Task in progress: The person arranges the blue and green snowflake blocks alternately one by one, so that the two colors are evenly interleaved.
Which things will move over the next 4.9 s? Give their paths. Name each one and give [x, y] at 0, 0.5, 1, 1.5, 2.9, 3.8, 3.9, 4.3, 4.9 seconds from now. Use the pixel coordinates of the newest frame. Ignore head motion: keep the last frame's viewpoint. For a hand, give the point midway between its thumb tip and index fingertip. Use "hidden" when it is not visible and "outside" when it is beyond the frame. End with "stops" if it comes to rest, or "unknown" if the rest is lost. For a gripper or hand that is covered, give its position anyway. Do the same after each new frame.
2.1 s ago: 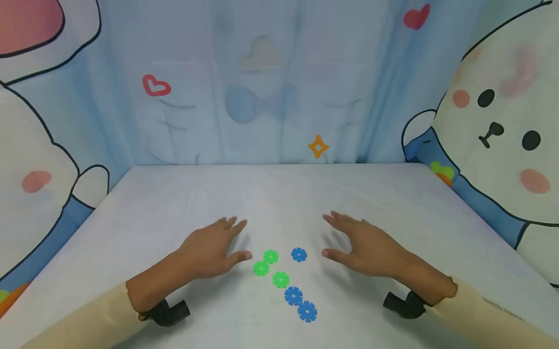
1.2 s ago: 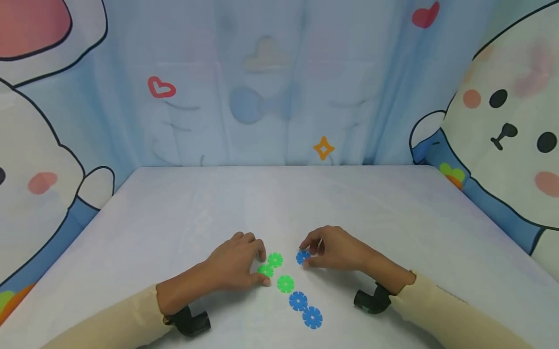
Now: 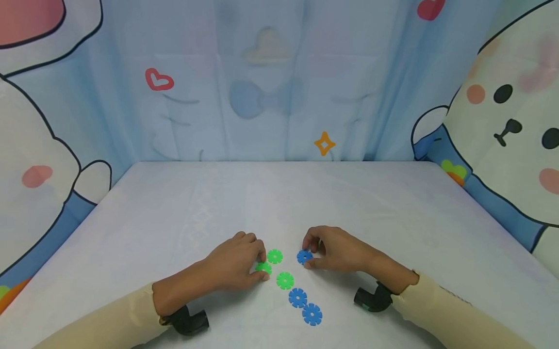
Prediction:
green snowflake block: [264, 269] [264, 266] [264, 266] [264, 254] [256, 206] [257, 213] stops
blue snowflake block: [305, 257] [303, 256] [302, 257] [301, 256] [272, 204] [270, 212] stops
left hand: [280, 268] [282, 265] [282, 267] [283, 254] [273, 205] [275, 212] stops
right hand: [320, 256] [319, 255] [318, 258] [317, 254] [288, 202] [285, 210] stops

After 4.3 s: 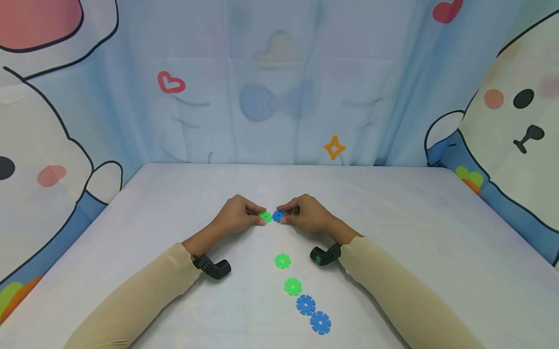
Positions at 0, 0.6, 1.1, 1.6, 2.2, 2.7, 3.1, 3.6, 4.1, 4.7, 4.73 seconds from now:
left hand: [282, 215] [281, 217] [281, 216] [280, 216] [281, 216] [289, 213] [294, 215] stops
right hand: [294, 214] [294, 215] [295, 215] [294, 216] [294, 216] [298, 216] [299, 243] [296, 255] stops

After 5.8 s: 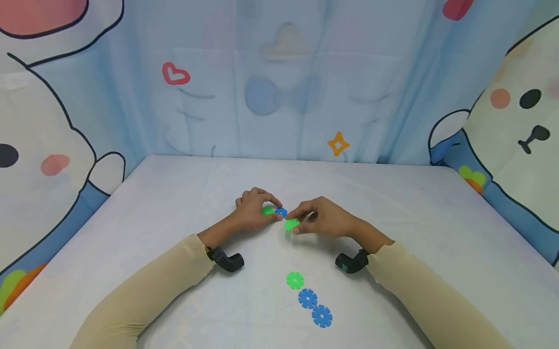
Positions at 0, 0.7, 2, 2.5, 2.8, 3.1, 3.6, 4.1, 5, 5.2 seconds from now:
green snowflake block: [292, 225] [293, 207] [294, 211] stops
right hand: [305, 224] [306, 207] [307, 210] [307, 210] [307, 208] [311, 200] [319, 265] [322, 295] stops

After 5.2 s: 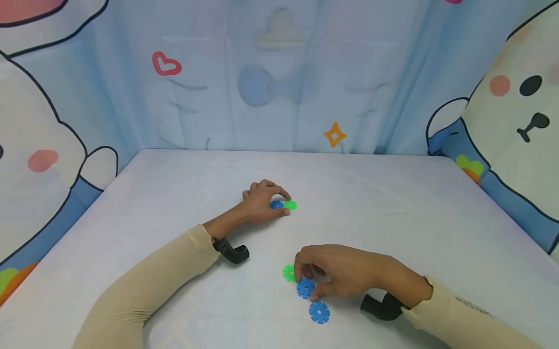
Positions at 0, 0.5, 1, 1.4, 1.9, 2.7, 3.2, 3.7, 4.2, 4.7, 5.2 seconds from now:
blue snowflake block: [306, 289] [305, 288] [307, 289] [307, 244] [305, 198] [303, 202] stops
right hand: [318, 286] [317, 287] [321, 287] [320, 242] [317, 199] stops

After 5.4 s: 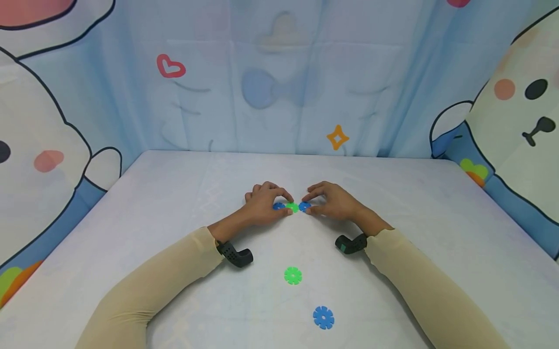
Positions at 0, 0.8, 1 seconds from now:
right hand: [320, 205] [317, 212] [308, 242]

